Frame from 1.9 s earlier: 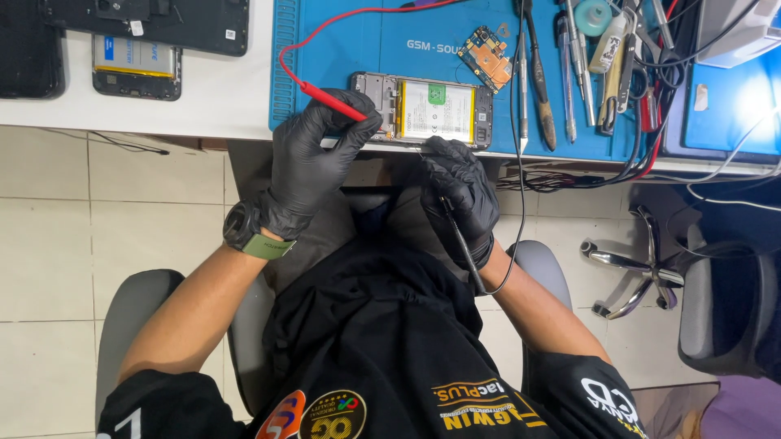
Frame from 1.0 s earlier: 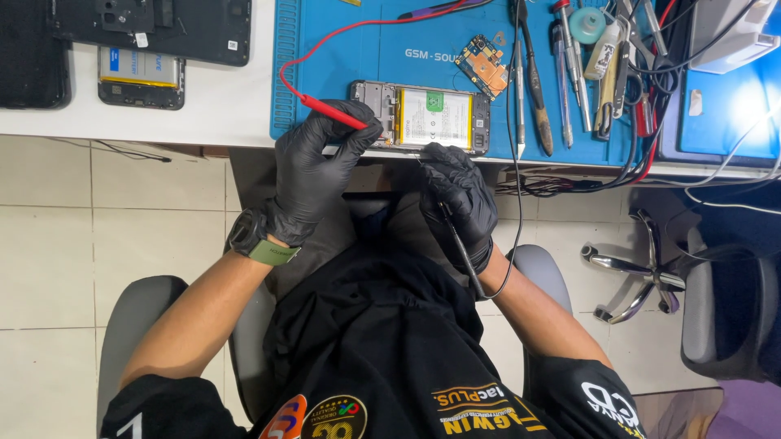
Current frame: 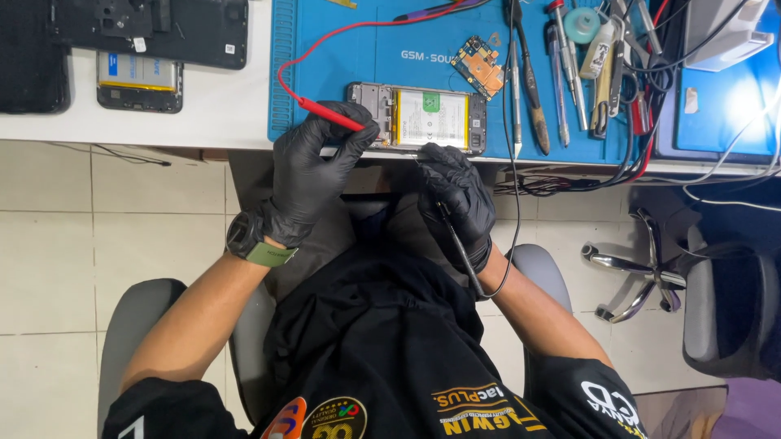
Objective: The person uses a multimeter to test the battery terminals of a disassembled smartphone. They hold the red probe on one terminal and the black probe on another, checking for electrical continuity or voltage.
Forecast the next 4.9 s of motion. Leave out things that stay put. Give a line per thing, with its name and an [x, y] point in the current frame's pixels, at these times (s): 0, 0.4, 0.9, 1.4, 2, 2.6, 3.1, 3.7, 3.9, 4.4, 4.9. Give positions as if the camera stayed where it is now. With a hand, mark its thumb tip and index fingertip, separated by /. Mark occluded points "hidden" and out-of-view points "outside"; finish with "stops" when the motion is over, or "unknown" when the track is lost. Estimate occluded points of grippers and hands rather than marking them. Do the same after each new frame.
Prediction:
black multimeter probe: [454, 234] [453, 232] [455, 234] [454, 234] [435, 233] [436, 233] [436, 232] [426, 232] stops
right hand: [422, 176]/[419, 172] [424, 177]/[420, 173] [424, 176]/[420, 173] [425, 176]/[420, 173] [407, 182]/[401, 174] [405, 180]/[402, 171] [406, 182]/[404, 174] [394, 182]/[390, 177] stops

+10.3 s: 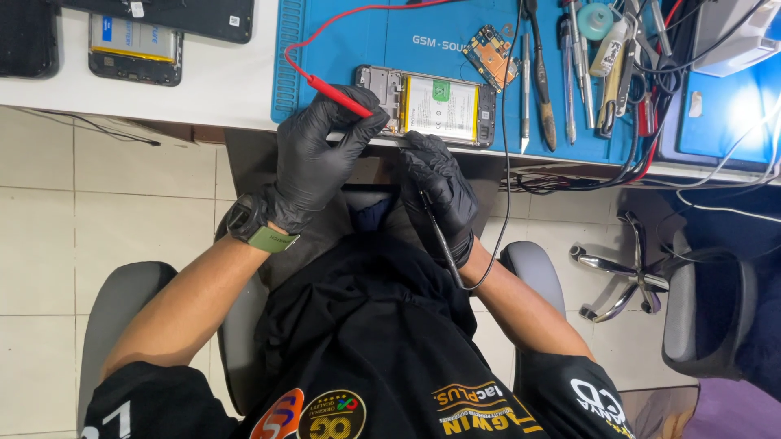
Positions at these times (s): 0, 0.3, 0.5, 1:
red multimeter probe: [342, 98] [343, 98] [343, 99] [343, 129]
black multimeter probe: [434, 221] [435, 220] [436, 222] [469, 268]
left hand: [381, 113]/[370, 108] [384, 113]/[372, 105] [384, 114]/[371, 107] [399, 129]/[389, 128]
right hand: [406, 170]/[402, 162] [406, 167]/[400, 161] [407, 167]/[401, 159] [436, 216]/[438, 183]

